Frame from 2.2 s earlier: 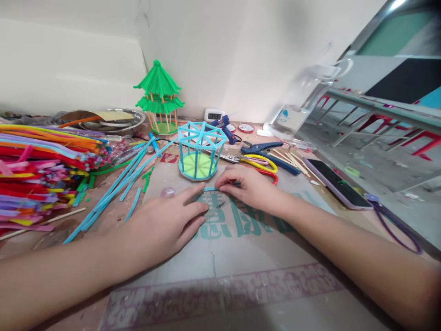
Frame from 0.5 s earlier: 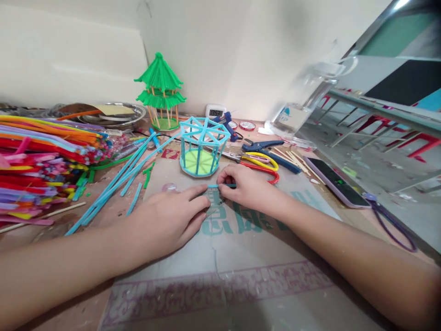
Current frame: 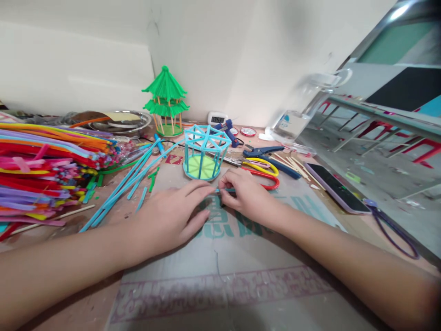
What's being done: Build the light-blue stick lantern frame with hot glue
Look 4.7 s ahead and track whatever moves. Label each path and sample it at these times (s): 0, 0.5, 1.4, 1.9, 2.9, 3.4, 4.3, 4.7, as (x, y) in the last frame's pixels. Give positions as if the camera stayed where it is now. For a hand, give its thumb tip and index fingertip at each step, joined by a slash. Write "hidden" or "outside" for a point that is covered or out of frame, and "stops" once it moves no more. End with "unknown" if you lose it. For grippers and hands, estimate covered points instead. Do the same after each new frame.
short light-blue pipe cleaner piece: (222, 191) (219, 188) (226, 168) (210, 144) (208, 142) (168, 73) (213, 153) (213, 157)
scissors with red and yellow handles: (255, 168) (255, 168) (248, 168) (246, 166) (274, 142) (263, 160) (233, 193) (234, 192)
left hand: (207, 211)/(214, 194) (215, 214)/(224, 190) (211, 176)/(203, 181) (197, 156)/(190, 158) (198, 151)/(186, 164) (156, 99)/(159, 129) (193, 165)/(189, 176) (193, 170)/(190, 178)
right hand: (224, 192)/(222, 191) (225, 187)/(224, 188) (256, 170)/(244, 158) (254, 170)/(249, 163) (270, 147)/(270, 152) (253, 173)/(240, 155) (230, 216)/(214, 192) (225, 214)/(214, 191)

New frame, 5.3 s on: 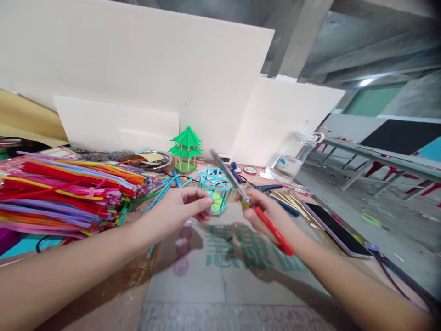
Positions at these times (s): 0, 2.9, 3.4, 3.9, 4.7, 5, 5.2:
short light-blue pipe cleaner piece: (218, 188) hidden hidden (224, 224) hidden hidden hidden
scissors with red and yellow handles: (248, 202) (254, 202) (265, 201) (267, 193) stops
left hand: (215, 201)/(212, 207) (181, 154)/(181, 155) (202, 195)/(203, 196) (219, 218)/(218, 223) (217, 193)/(218, 177) (216, 196)/(222, 180) (215, 196)/(221, 180)
right hand: (238, 209)/(236, 200) (254, 200)/(252, 189) (260, 186)/(256, 192) (230, 225)/(229, 233) (231, 201)/(235, 206) (232, 202)/(235, 209) (232, 203)/(234, 210)

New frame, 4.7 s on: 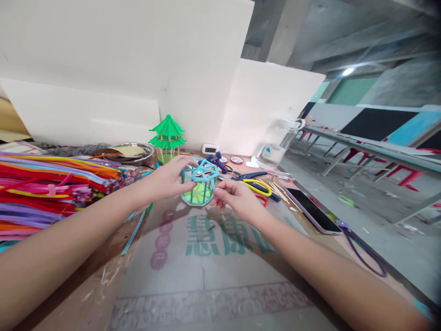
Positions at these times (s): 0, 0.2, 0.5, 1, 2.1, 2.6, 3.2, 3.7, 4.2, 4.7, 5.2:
short light-blue pipe cleaner piece: hidden hidden hidden (230, 196) (242, 204) stops
long light-blue pipe cleaner: hidden hidden hidden hidden hidden hidden hidden (155, 185) (160, 112) (267, 199) (287, 154)
left hand: (197, 184)/(199, 167) (196, 186)/(203, 169) (196, 186)/(201, 170) (202, 186)/(203, 159) (162, 145)/(160, 149) (169, 152)/(165, 156) (160, 142)/(154, 152) (159, 188)/(152, 188) (162, 129)/(161, 136) (230, 202)/(226, 215) (202, 162)/(204, 163)
right hand: (210, 190)/(215, 195) (210, 191)/(215, 199) (210, 192)/(214, 200) (230, 199)/(237, 204) (253, 198)/(251, 198) (237, 208)/(233, 210) (227, 189)/(232, 198) (222, 195)/(229, 203) (227, 188)/(234, 199) (246, 185)/(232, 184) (279, 166)/(261, 162)

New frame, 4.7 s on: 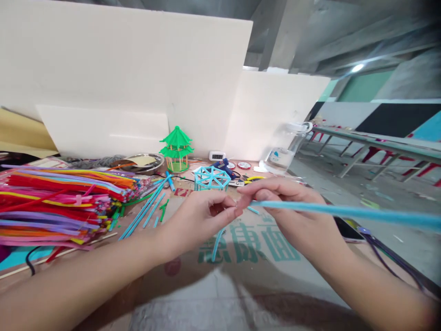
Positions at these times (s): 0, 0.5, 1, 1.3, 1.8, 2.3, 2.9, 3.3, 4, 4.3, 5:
light-blue lantern frame with green base: (211, 182) (211, 182) (211, 190) (208, 192) (208, 194) (205, 187) (205, 194) (201, 189) (207, 191) stops
long light-blue pipe cleaner: (276, 205) (291, 162) (256, 172) (253, 173) (256, 171) (252, 174) (241, 189) (238, 193) (238, 195) (234, 196) (231, 196)
left hand: (239, 209)/(236, 221) (211, 171)/(212, 172) (209, 187)/(208, 188) (212, 189)/(209, 191) (186, 184)/(204, 176) (195, 181)/(195, 179) (189, 185)/(194, 185) (198, 186)/(195, 186) (199, 183)/(201, 189) (194, 177)/(194, 180) (206, 195)/(203, 207)
right hand: (254, 192)/(241, 191) (284, 173)/(267, 170) (261, 175)/(246, 171) (257, 177)/(243, 172) (260, 176)/(247, 169) (256, 178)/(245, 173) (241, 191)/(240, 196) (241, 193)/(235, 193) (239, 195)/(237, 197) (233, 196)/(231, 197) (232, 197)/(228, 199)

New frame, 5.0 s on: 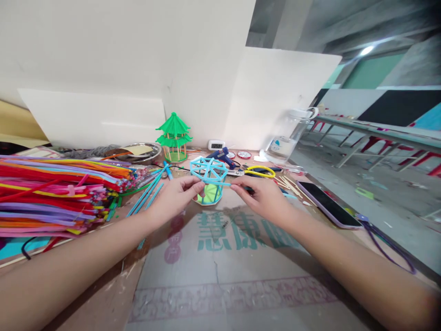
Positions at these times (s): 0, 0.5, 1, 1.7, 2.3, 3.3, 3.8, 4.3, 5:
light-blue lantern frame with green base: (209, 181) (210, 182) (209, 183) (207, 183) (208, 183) (197, 177) stops
long light-blue pipe cleaner: (232, 185) (233, 184) (233, 185) (251, 204) (239, 215) (234, 220) stops
dark blue hot glue gun: (225, 156) (225, 156) (225, 156) (225, 156) (219, 156) (213, 182) (218, 189) (221, 189) (224, 189)
right hand: (233, 187)/(229, 188) (234, 185)/(231, 187) (234, 185)/(233, 188) (233, 169)/(233, 154) (221, 163)/(222, 157) (229, 199)/(231, 191) (226, 203)/(233, 201) (225, 204)/(237, 202) (226, 202)/(238, 202)

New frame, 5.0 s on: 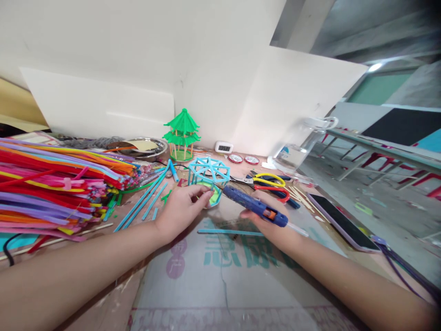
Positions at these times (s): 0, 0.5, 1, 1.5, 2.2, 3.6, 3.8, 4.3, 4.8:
light-blue lantern frame with green base: (209, 182) (209, 182) (209, 182) (209, 182) (214, 185) (215, 185) stops
long light-blue pipe cleaner: (247, 234) (247, 234) (247, 234) (247, 234) (247, 234) (254, 229) (233, 199) (232, 191) (231, 191)
dark blue hot glue gun: (252, 203) (251, 203) (251, 203) (252, 204) hidden (236, 160) stops

